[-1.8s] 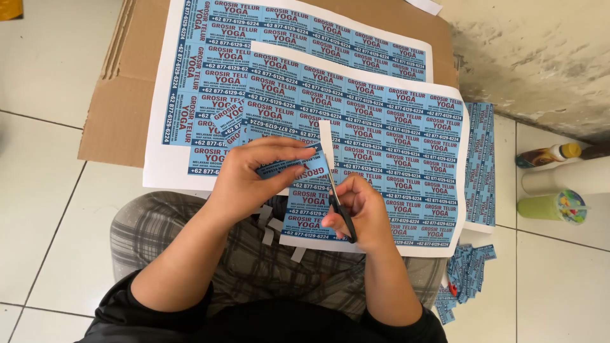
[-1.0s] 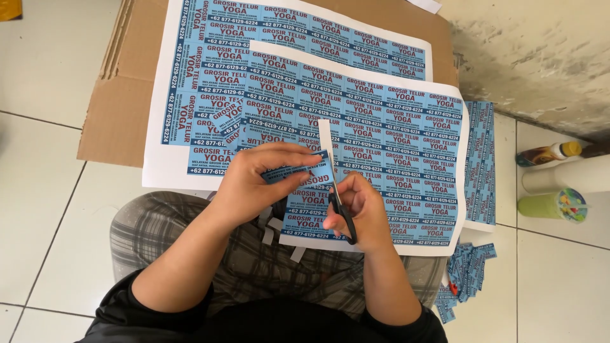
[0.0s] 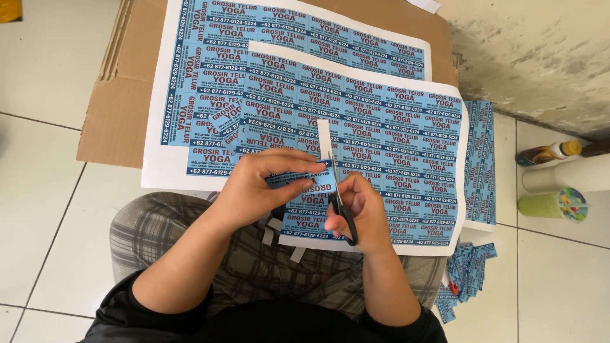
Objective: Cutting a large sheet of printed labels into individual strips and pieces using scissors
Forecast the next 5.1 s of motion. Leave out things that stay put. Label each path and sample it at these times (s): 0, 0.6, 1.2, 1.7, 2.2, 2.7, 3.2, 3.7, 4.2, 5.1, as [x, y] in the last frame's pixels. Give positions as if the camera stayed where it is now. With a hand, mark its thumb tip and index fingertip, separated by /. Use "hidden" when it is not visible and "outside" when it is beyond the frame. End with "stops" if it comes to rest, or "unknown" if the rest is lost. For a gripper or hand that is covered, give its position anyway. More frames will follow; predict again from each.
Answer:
black-handled scissors: [338, 202] [337, 198] [399, 181] [401, 171] [394, 170] [393, 172] [376, 173] [330, 198] [279, 201] [298, 198]
partly cut blue label sheet: [371, 157] [371, 157] [371, 157] [371, 157] [371, 157] [371, 157] [371, 157] [371, 157] [371, 157] [350, 161]
blue label sheet with wide white border: [275, 43] [275, 43] [275, 43] [275, 43] [275, 43] [275, 43] [275, 43] [275, 43] [275, 43] [252, 72]
small blue cut label: [310, 178] [309, 177] [342, 175] [343, 167] [340, 166] [339, 168] [316, 188] [219, 131] [211, 146] [250, 151]
small blue cut label: [268, 127] [268, 127] [268, 127] [268, 127] [280, 137] [284, 132] [307, 175] [197, 124] hidden hidden
left hand: [309, 182]/[321, 165] [309, 182]/[320, 166] [316, 183]/[317, 149] [274, 153]/[268, 130] [271, 154]/[268, 134] [269, 141]/[286, 136] [296, 175]/[312, 170] [207, 136]/[217, 116] [197, 133]/[204, 113] [217, 144]/[215, 122]
right hand: [322, 227]/[335, 198] [322, 221]/[336, 196] [369, 173]/[396, 162] [369, 167]/[390, 156] [362, 166]/[384, 155] [361, 168]/[384, 157] [340, 179]/[366, 156] [302, 191]/[335, 169] [265, 204]/[275, 184] [284, 194]/[306, 174]

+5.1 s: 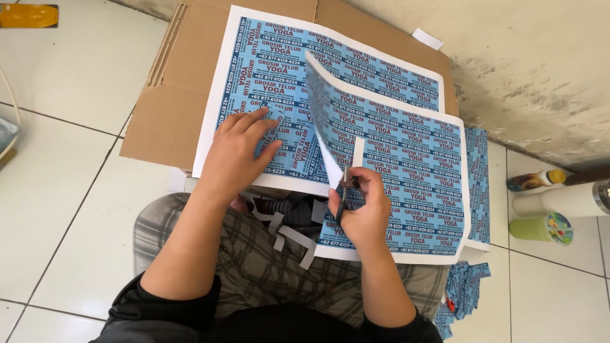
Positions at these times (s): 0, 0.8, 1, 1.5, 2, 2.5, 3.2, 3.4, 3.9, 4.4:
black-handled scissors: [343, 195] [368, 185] [367, 185] [368, 185] [368, 187] [367, 186] [365, 187] [362, 189] [362, 189] [353, 181]
partly cut blue label sheet: [386, 167] [398, 167] [399, 168] [398, 168] [399, 169] [399, 168] [400, 168] [400, 168] [381, 161] [378, 162]
small blue cut label: [305, 151] [314, 161] [316, 157] [298, 166] [291, 180] [291, 180] hidden hidden hidden hidden
left hand: [277, 142]/[277, 123] [315, 187]/[311, 159] [313, 186]/[318, 168] [302, 178]/[304, 155] [288, 209]/[299, 166] [279, 194]/[297, 178] [278, 160]/[284, 136] [277, 152]/[283, 129] [277, 151]/[282, 137] [285, 158]/[287, 144]
right hand: [330, 191]/[353, 173] [345, 184]/[368, 170] [346, 185]/[368, 171] [346, 184]/[369, 170] [346, 184]/[368, 170] [346, 185]/[367, 171] [344, 186]/[367, 172] [344, 186]/[365, 171] [343, 187]/[367, 170] [345, 182]/[356, 164]

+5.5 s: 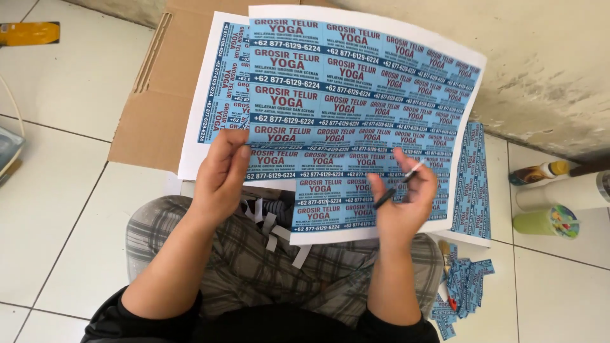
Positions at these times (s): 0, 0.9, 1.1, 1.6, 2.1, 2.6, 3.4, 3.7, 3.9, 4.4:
black-handled scissors: [397, 187] [566, 190] [551, 192] [511, 180] [398, 181] [310, 196] [314, 195] [310, 196] stops
partly cut blue label sheet: [353, 131] [394, 128] [394, 131] [376, 127] [348, 116] [338, 106] stops
left hand: [240, 151]/[252, 147] [250, 134]/[241, 79] [272, 132]/[280, 105] [263, 131]/[276, 106] [265, 127]/[276, 105] [274, 125]/[271, 92] [293, 142]/[283, 98] stops
right hand: [368, 174]/[410, 163] [525, 174]/[565, 172] [513, 176]/[551, 176] [486, 168]/[518, 167] [374, 193]/[392, 163] [305, 207]/[291, 196] [309, 205]/[294, 198] [304, 206]/[292, 199] [302, 209]/[291, 201] [300, 210]/[291, 202]

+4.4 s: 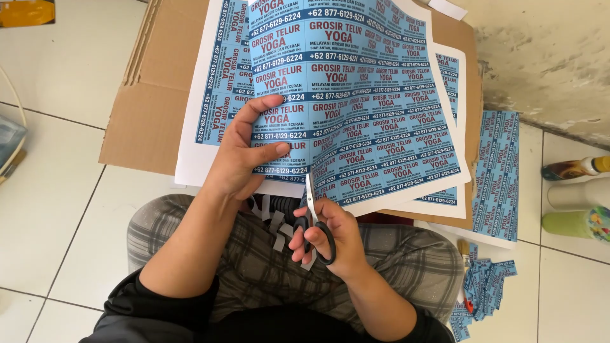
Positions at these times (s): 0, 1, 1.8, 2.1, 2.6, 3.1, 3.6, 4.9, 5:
partly cut blue label sheet: [356, 108] [355, 109] [353, 106] [359, 109] [359, 110] [359, 111] [358, 111] [362, 115] [366, 118]
left hand: [293, 150]/[282, 100] [291, 147]/[275, 98] [289, 155]/[283, 104] [292, 157]/[288, 107] [292, 159]/[287, 109] [294, 159]/[288, 109] [294, 159]/[288, 109] [298, 168]/[295, 116] [300, 173]/[300, 122]
right hand: [305, 232]/[295, 217] [304, 230]/[297, 218] [299, 236]/[296, 215] [303, 240]/[299, 215] [295, 240]/[301, 215] [296, 237]/[301, 215] [297, 237]/[301, 216] [298, 244]/[304, 216] [302, 249]/[305, 216]

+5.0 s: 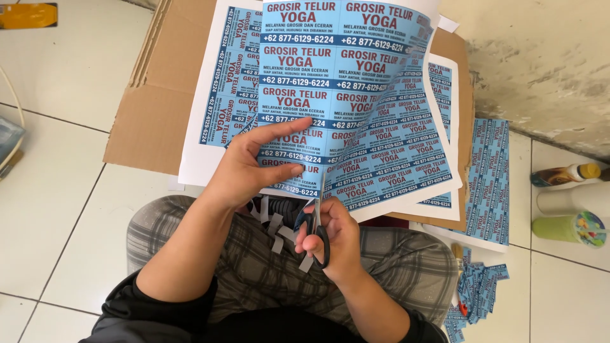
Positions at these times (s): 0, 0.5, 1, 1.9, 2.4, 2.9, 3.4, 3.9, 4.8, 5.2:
partly cut blue label sheet: [367, 119] [370, 120] [368, 120] [368, 123] [370, 124] [371, 127] [368, 125] [356, 121] [343, 124] [345, 127]
left hand: [304, 171]/[304, 122] [305, 172]/[307, 124] [305, 172]/[307, 124] [307, 178]/[311, 131] [310, 182]/[312, 136] [311, 185]/[316, 139] [310, 184]/[315, 139] [304, 175]/[306, 118] [294, 163]/[298, 116] [296, 165]/[300, 119]
right hand: [305, 245]/[307, 215] [304, 244]/[309, 214] [303, 239]/[310, 215] [308, 241]/[321, 213] [311, 247]/[327, 206] [317, 244]/[335, 208] [315, 241]/[334, 212] [304, 229]/[333, 208] [316, 249]/[324, 207] [311, 249]/[325, 212]

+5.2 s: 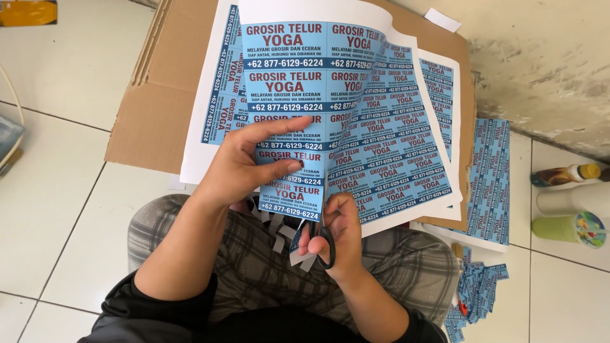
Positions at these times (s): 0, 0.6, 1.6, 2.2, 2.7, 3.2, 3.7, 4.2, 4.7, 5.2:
black-handled scissors: [318, 224] [319, 224] [324, 225] [328, 227] [328, 227] [330, 227] [334, 213] [346, 203] [375, 194] [364, 183]
partly cut blue label sheet: [350, 127] [350, 127] [358, 132] [362, 139] [362, 139] [364, 141] [373, 147] [377, 149] [369, 165] [368, 172]
left hand: [300, 165]/[305, 119] [299, 166]/[304, 120] [304, 174]/[308, 128] [307, 181]/[315, 136] [307, 180]/[315, 136] [307, 181]/[316, 138] [312, 170]/[321, 128] [311, 159]/[326, 115] [298, 166]/[318, 125] [298, 166]/[318, 128]
right hand: [314, 249]/[328, 212] [312, 246]/[326, 214] [313, 249]/[332, 213] [317, 251]/[334, 212] [317, 248]/[336, 214] [318, 248]/[336, 213] [324, 222]/[340, 200] [339, 219]/[344, 193] [382, 223]/[368, 194] [367, 207]/[360, 185]

